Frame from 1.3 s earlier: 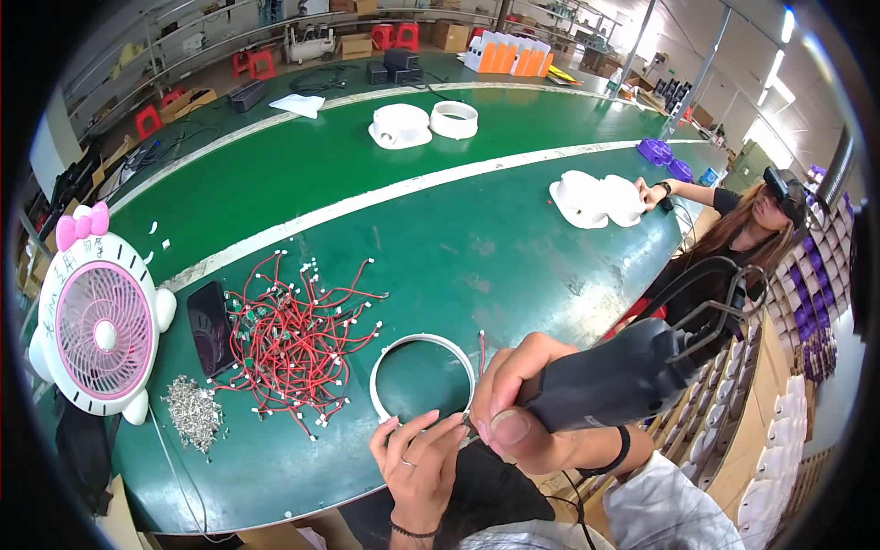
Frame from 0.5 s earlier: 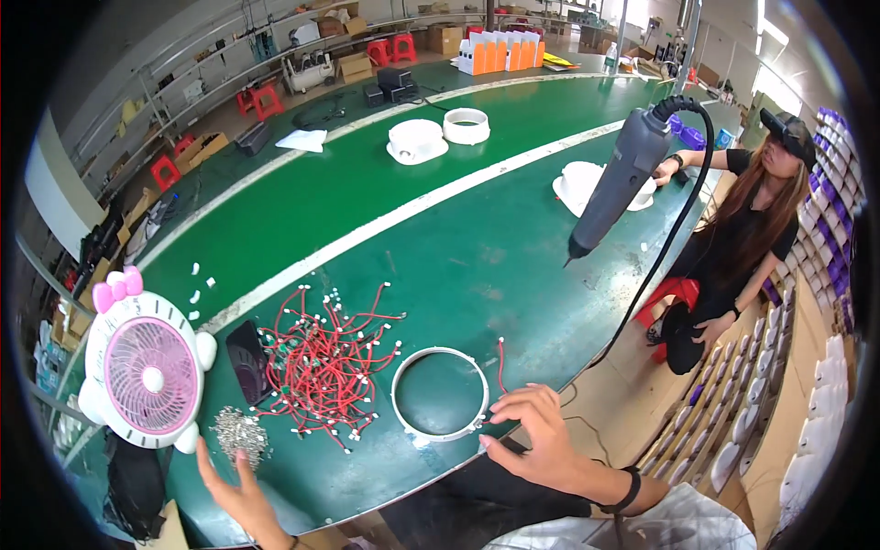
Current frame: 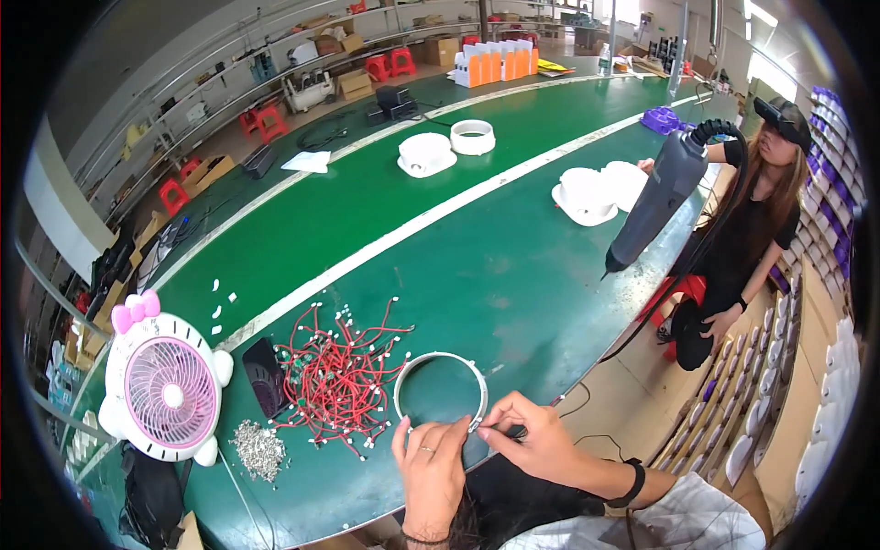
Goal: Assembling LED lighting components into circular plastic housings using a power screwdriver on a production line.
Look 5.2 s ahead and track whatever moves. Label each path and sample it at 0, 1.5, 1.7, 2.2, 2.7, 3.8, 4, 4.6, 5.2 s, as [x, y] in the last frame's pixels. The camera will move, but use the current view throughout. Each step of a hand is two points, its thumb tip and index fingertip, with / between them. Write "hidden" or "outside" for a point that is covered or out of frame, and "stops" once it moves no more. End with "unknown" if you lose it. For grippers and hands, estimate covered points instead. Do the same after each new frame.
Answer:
white plastic ring with red wire: [440, 396] [389, 211] [400, 196] [446, 160] stops
left hand: [462, 440]/[467, 420] [346, 454]/[328, 438] [343, 455]/[336, 442] [345, 455]/[334, 445] [339, 443]/[337, 433] [346, 451]/[347, 444] [349, 452]/[350, 445] [357, 452]/[357, 443] [364, 467]/[363, 458]
right hand: [486, 435]/[494, 423] [387, 242]/[380, 230] [402, 222]/[396, 212] [372, 274]/[372, 247] [406, 381]/[409, 326] [434, 372]/[433, 342] [438, 370]/[436, 342] [444, 367]/[442, 340] [446, 387]/[439, 347]

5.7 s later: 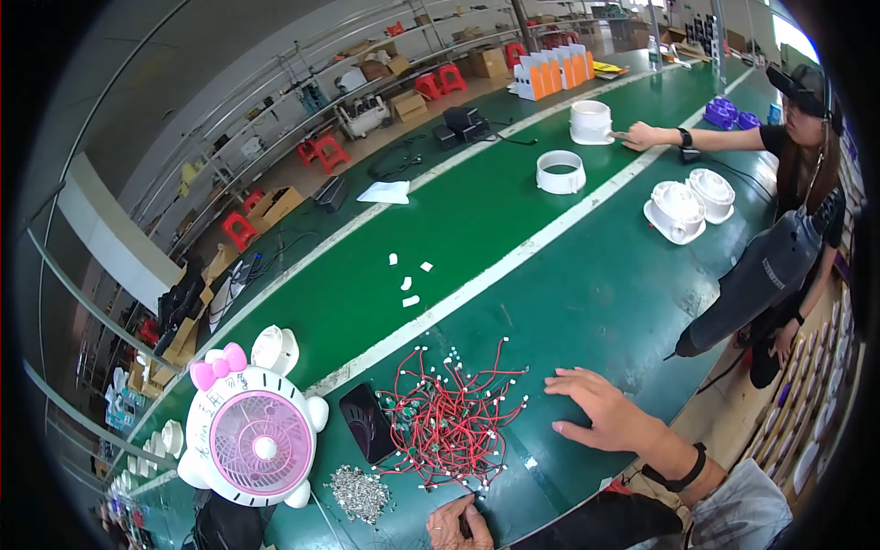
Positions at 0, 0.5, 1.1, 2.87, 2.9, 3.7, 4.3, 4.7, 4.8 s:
left hand: [467, 508]/[465, 500] [464, 507]/[459, 492] [471, 501]/[459, 492] [485, 500]/[479, 493] [485, 500]/[480, 493] [486, 502]/[481, 492] stops
right hand: [559, 428]/[553, 393] [506, 478]/[478, 434] [561, 417]/[543, 361] [592, 418]/[581, 391] stops

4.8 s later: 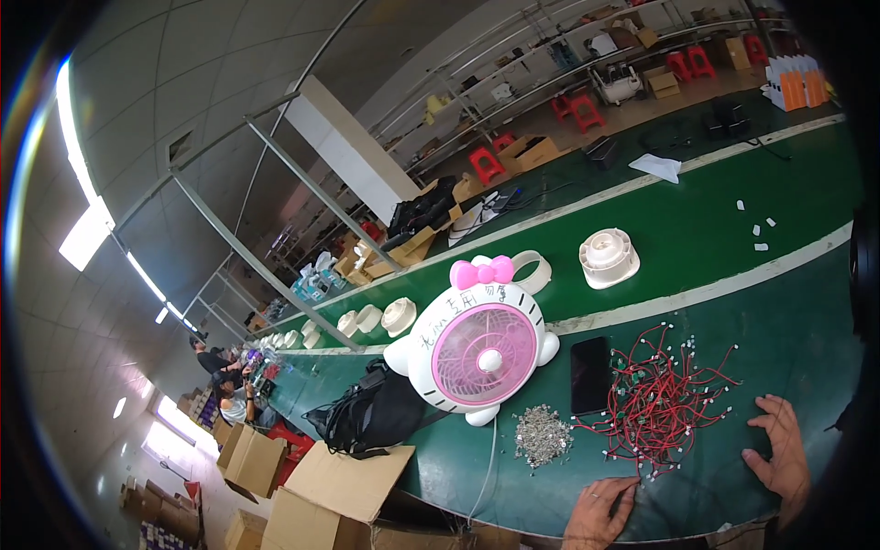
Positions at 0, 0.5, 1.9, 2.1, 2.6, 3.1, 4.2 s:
white plastic ring with red wire: [529, 272] [529, 272] [563, 256] [608, 220] [727, 490] [723, 446] [729, 441]
left hand: [629, 501]/[634, 485] [628, 493]/[629, 482] [629, 492]/[635, 486] [630, 493]/[632, 483] [663, 536]/[672, 511] [711, 497]/[705, 477] [712, 501]/[721, 486]
right hand: [748, 462]/[757, 430] [738, 461]/[749, 430] [569, 272]/[568, 255] [607, 254]/[615, 246] [726, 525]/[749, 503] unknown

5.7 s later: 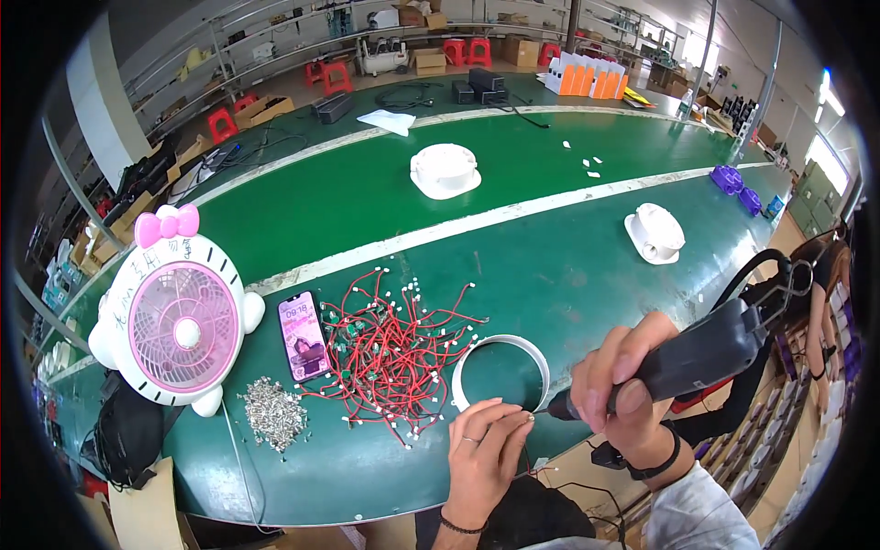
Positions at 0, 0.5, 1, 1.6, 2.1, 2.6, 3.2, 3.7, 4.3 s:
dark gray power screwdriver: [667, 366] [640, 369] [636, 371] [638, 382] [635, 374] [641, 387] [689, 327] [760, 277] [760, 277]
left hand: [528, 428]/[526, 416] [474, 468]/[467, 452] [489, 446]/[510, 433] [508, 444]/[504, 433] [518, 442]/[502, 423] [511, 446]/[499, 423] [490, 437]/[488, 431] [477, 433]/[467, 405] [498, 424]/[498, 413]
right hand: [610, 391]/[621, 360] [520, 434]/[548, 392] [533, 419]/[558, 390] [529, 430]/[547, 409] [543, 428]/[566, 390] [530, 444]/[558, 405] [621, 358]/[640, 297] [543, 445]/[603, 394] [517, 426]/[528, 408]

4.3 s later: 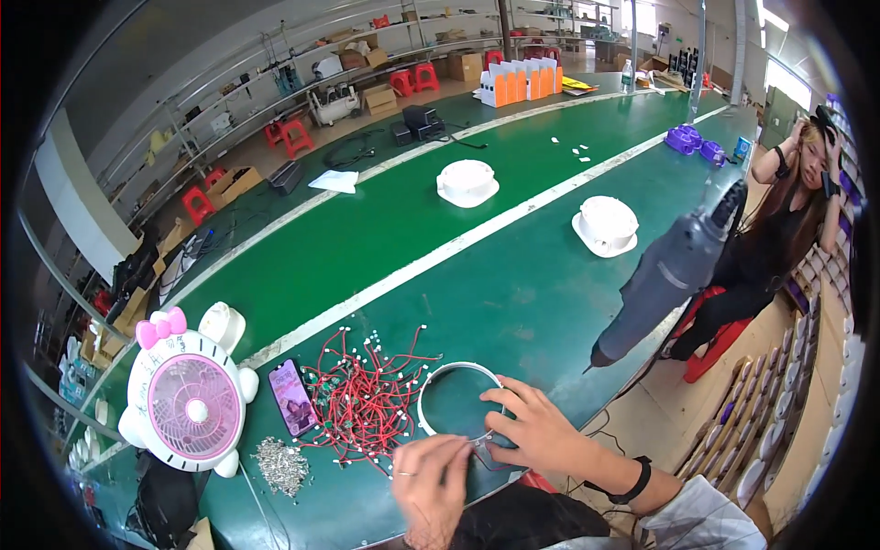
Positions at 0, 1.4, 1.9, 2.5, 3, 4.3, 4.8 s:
white plastic ring with red wire: [462, 403] [292, 260] stops
left hand: [460, 450]/[455, 441] [370, 477]/[364, 470] [373, 487]/[367, 479] [380, 480]/[375, 471] [383, 479]/[377, 470] [386, 478]/[379, 470] [341, 525]/[335, 508]
right hand: [492, 447]/[496, 429] outside outside outside outside [410, 519]/[386, 512] [351, 536]/[358, 514]

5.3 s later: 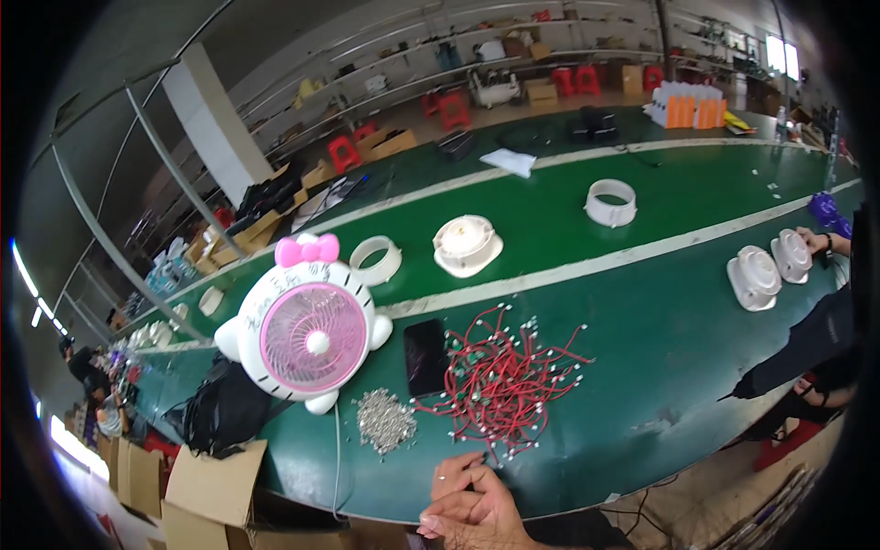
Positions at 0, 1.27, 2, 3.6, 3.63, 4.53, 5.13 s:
dark gray power screwdriver: [804, 346] [804, 346] [804, 346] [717, 414] [719, 415] [699, 425] [683, 436]
white plastic ring with red wire: [375, 260] [487, 326] [597, 432] [586, 422] [587, 422] stops
left hand: [480, 461]/[479, 455] [440, 469]/[433, 455] [562, 479]/[559, 457] [608, 466]/[608, 452] [610, 465]/[609, 451] [597, 456]/[606, 447] [595, 458]/[601, 446]
right hand: [446, 515]/[435, 487] [519, 371]/[534, 358] [730, 443]/[792, 399] [630, 435]/[658, 420] [633, 436]/[659, 421] [618, 456]/[637, 427] [579, 490]/[608, 468]

